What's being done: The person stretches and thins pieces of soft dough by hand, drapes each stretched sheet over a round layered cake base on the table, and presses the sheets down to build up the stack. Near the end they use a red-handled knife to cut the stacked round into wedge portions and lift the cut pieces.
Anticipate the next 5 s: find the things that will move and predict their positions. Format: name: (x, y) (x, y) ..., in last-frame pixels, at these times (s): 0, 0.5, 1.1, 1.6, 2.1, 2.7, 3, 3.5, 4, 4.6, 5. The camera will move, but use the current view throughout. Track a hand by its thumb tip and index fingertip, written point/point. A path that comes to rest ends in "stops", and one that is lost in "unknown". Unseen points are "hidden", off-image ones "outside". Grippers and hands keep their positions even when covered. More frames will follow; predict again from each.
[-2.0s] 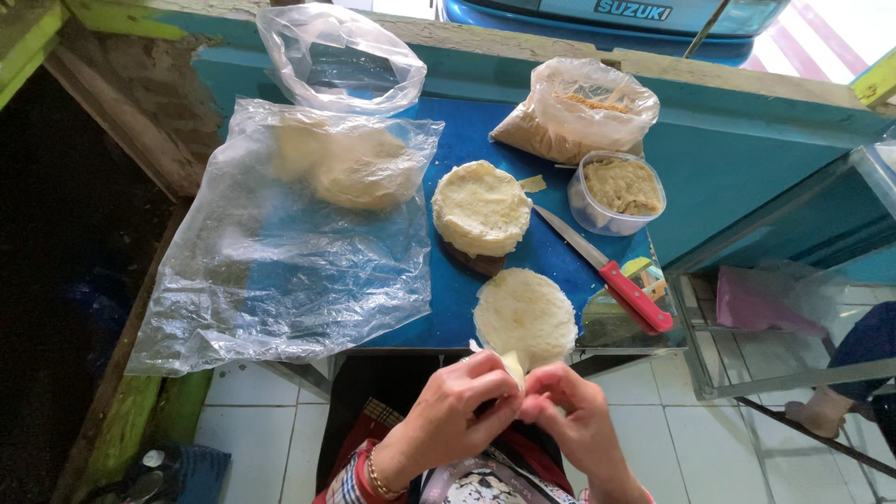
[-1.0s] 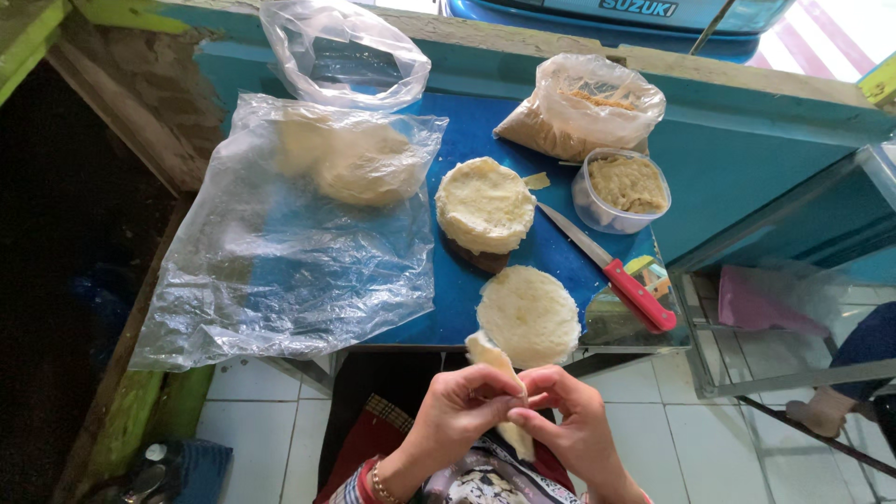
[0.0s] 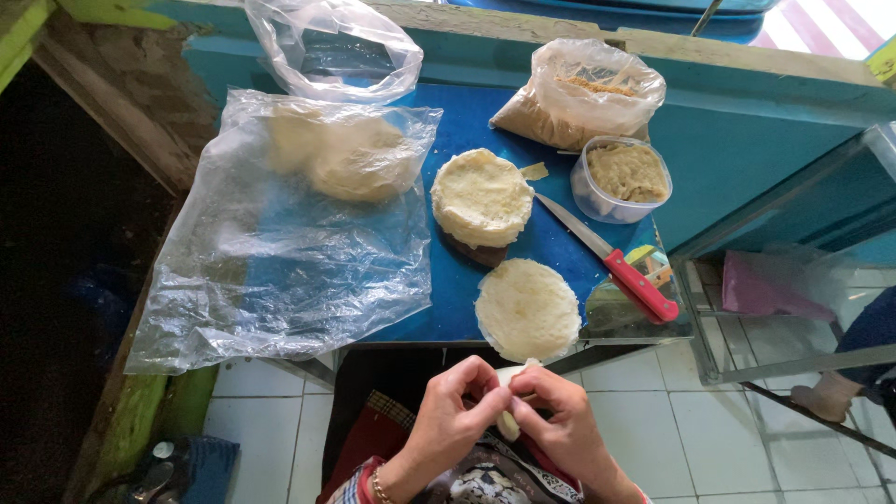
thin round dough sheet: (510, 395) (506, 379) (507, 396) (520, 382) (523, 383) (518, 392) (517, 385) (547, 363) (549, 343) (579, 151) (474, 194)
thin round dough sheet: hidden hidden (495, 401) (494, 363) (494, 388) (495, 394) (481, 389) (474, 370) (429, 360) (402, 367) (400, 374)
left hand: (507, 394)/(497, 394) (512, 397)/(501, 397) (498, 378)/(500, 374) (505, 395)/(506, 386) (496, 354)/(496, 354) (501, 376)/(490, 360) (482, 353)/(482, 355) (440, 338)/(441, 345) (363, 323)/(368, 329) (379, 338)/(381, 346) (389, 339)/(389, 347)
right hand: (513, 403)/(509, 397) (511, 397)/(515, 393) (528, 389)/(534, 396) (526, 371)/(525, 363) (546, 364)/(539, 356) (521, 361)/(515, 357) (540, 352)/(534, 348) (596, 330)/(579, 331) (609, 307)/(578, 297) (607, 109)/(603, 105) (485, 232)/(484, 211)

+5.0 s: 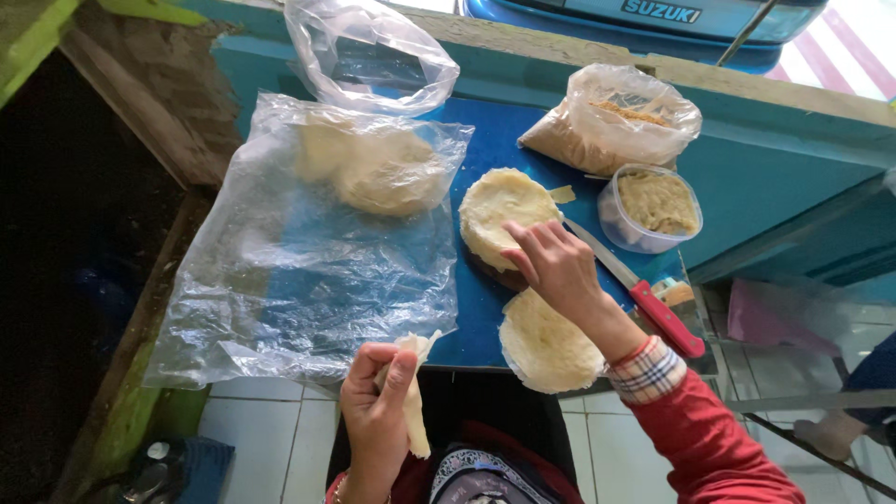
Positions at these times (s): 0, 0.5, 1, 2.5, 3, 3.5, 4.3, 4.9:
thin round dough sheet: (501, 214) (503, 219) (496, 183) (501, 213) (509, 207) (511, 213) (511, 213) hidden
thin round dough sheet: (414, 393) (420, 396) (422, 397) (432, 401) (436, 403) (492, 393) (562, 384) (512, 212)
left hand: (405, 357)/(404, 365) (413, 356)/(413, 366) (420, 357)/(419, 365) (433, 360)/(432, 367) (439, 362)/(438, 369) (495, 350)/(494, 351) (538, 390)/(557, 374) (502, 188)/(485, 179)
right hand: (507, 253)/(508, 231) (533, 207)/(533, 201) (540, 144)/(540, 144) (499, 212)/(495, 210) (481, 242)/(486, 229) (558, 357)/(491, 334) (588, 365)/(562, 349) (540, 182)/(541, 172)

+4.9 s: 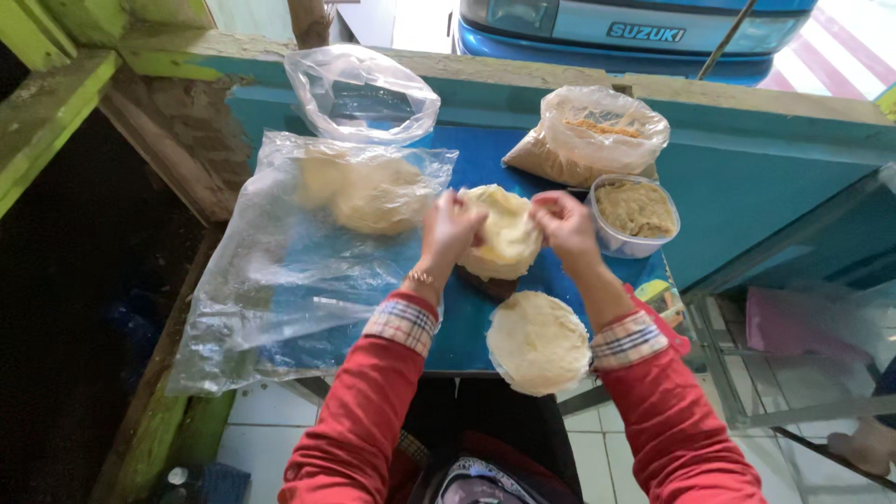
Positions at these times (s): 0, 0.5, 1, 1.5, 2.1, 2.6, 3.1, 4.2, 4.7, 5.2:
thin round dough sheet: (500, 227) (513, 187) (495, 227) stops
thin round dough sheet: (538, 342) (538, 342) (538, 342) (538, 342) (538, 342) (536, 335) (537, 336) (558, 331) (584, 346) (636, 293)
thin round dough sheet: hidden hidden hidden hidden hidden hidden hidden hidden (559, 349) (569, 313)
left hand: (490, 205)/(474, 198) (490, 162)/(474, 157) (480, 220)/(455, 200) (484, 234)/(479, 217) (514, 396)/(514, 385) (521, 385)/(526, 382) (524, 386)/(530, 380) (541, 363)/(540, 361) (537, 346)/(548, 337) (524, 313)/(527, 318)
right hand: (526, 198)/(527, 188) (536, 154)/(532, 145) (519, 218)/(519, 212) (522, 234)/(527, 222) (524, 387)/(526, 375) (532, 388)/(537, 375) (534, 381)/(540, 371) (574, 307)/(568, 310) (587, 311)/(583, 310) (661, 257)/(667, 262)

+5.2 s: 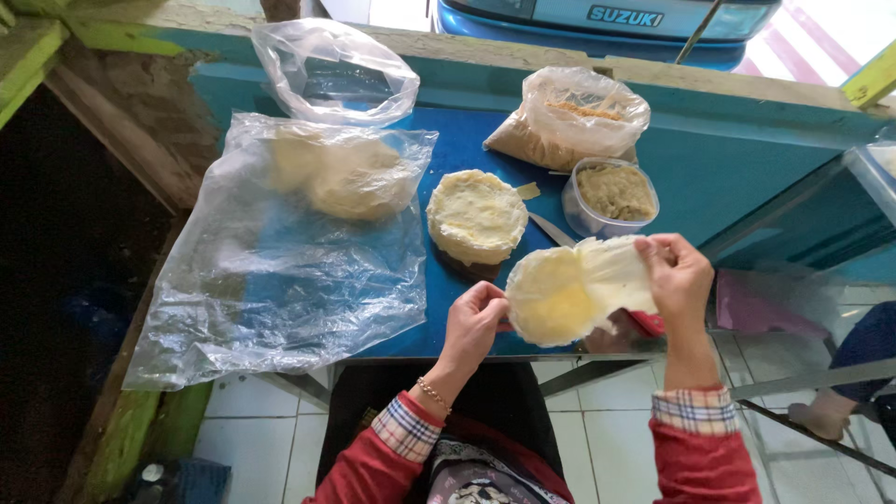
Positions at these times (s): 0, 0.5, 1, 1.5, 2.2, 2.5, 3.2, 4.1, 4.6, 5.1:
thin round dough sheet: (616, 276) (649, 222) (494, 211) (482, 213) stops
thin round dough sheet: (552, 297) (534, 301) (528, 301) (528, 301) (528, 301) (528, 301) (535, 296) stops
left hand: (507, 298)/(510, 302) (498, 301)/(484, 296) (478, 191)/(482, 184) (452, 182)/(448, 181) (477, 261)/(471, 263) (496, 303)/(487, 303) (503, 312)/(509, 309) (503, 308)/(510, 311) (504, 312)/(508, 314) (508, 314)/(505, 316)
right hand: (640, 240)/(646, 245) (648, 178)/(650, 178) (501, 155)/(498, 159) (487, 162)/(485, 163) (515, 310)/(519, 296) (525, 327)/(527, 317) (521, 313)/(521, 308) (512, 316)/(519, 309) (525, 311)/(523, 311) (522, 313)/(518, 311)

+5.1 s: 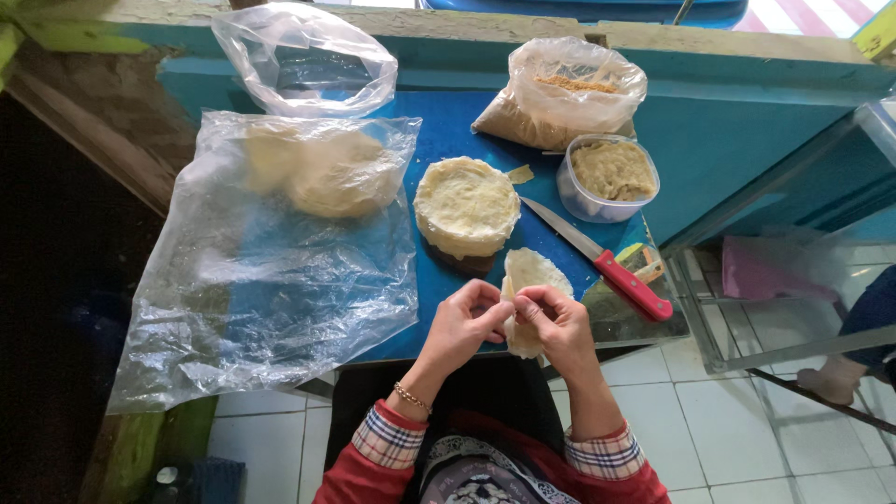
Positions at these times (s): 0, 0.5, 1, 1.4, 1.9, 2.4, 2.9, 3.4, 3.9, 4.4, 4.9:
thin round dough sheet: (533, 291) (530, 291) (530, 293) (529, 294) (524, 306) (529, 310) (523, 296) (512, 296) stops
left hand: (506, 304)/(504, 305) (505, 306)/(503, 310) (503, 303)/(500, 309) (504, 309)/(503, 308) (499, 314)/(502, 309) (510, 293)/(514, 292) (488, 288)/(495, 281) (503, 329)/(504, 325) (510, 328)/(504, 328) (504, 327)/(500, 327) (515, 327)/(513, 324)
right hand: (521, 300)/(517, 298) (518, 306)/(514, 301) (524, 309)/(523, 307) (531, 301)/(530, 299) (538, 290)/(537, 293) (553, 297)/(545, 295) (509, 354)/(524, 331) (519, 338)/(520, 332) (523, 326)/(517, 323) (524, 328)/(518, 325) (535, 316)/(530, 317)

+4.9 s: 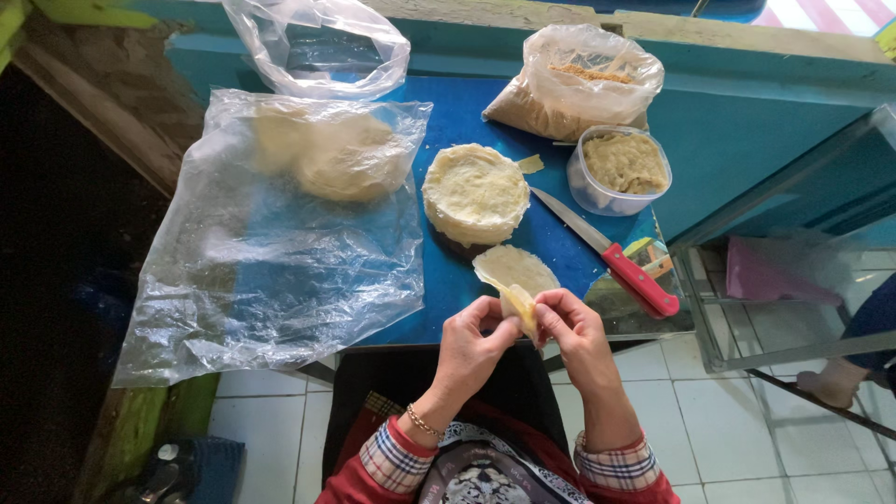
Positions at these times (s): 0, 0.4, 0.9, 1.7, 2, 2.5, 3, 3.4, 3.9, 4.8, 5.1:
thin round dough sheet: (517, 284) (511, 284) (509, 288) (510, 289) (524, 291) (534, 299) (538, 313) (531, 322) (546, 326) (548, 276) (564, 268)
thin round dough sheet: hidden hidden hidden hidden (515, 319) (517, 309) (511, 301) (508, 323) (491, 333) (429, 302) (509, 335)
left hand: (519, 318)/(517, 315) (516, 319)/(519, 311) (510, 321)/(507, 320) (516, 320)/(514, 314) (517, 327)/(518, 321) (523, 336)/(521, 329) (501, 319)/(510, 317) (507, 303)/(514, 305) (458, 300)/(464, 309) (434, 283)/(439, 291) (476, 288)/(490, 292)
right hand: (539, 308)/(533, 309) (531, 326)/(533, 316) (530, 318)/(523, 318) (533, 307)/(531, 300) (547, 281)/(542, 286) (558, 284)/(548, 283) (560, 303)/(554, 298) (542, 318)/(549, 304) (569, 299)/(571, 294) (572, 249)/(588, 248) (584, 298)/(530, 282)

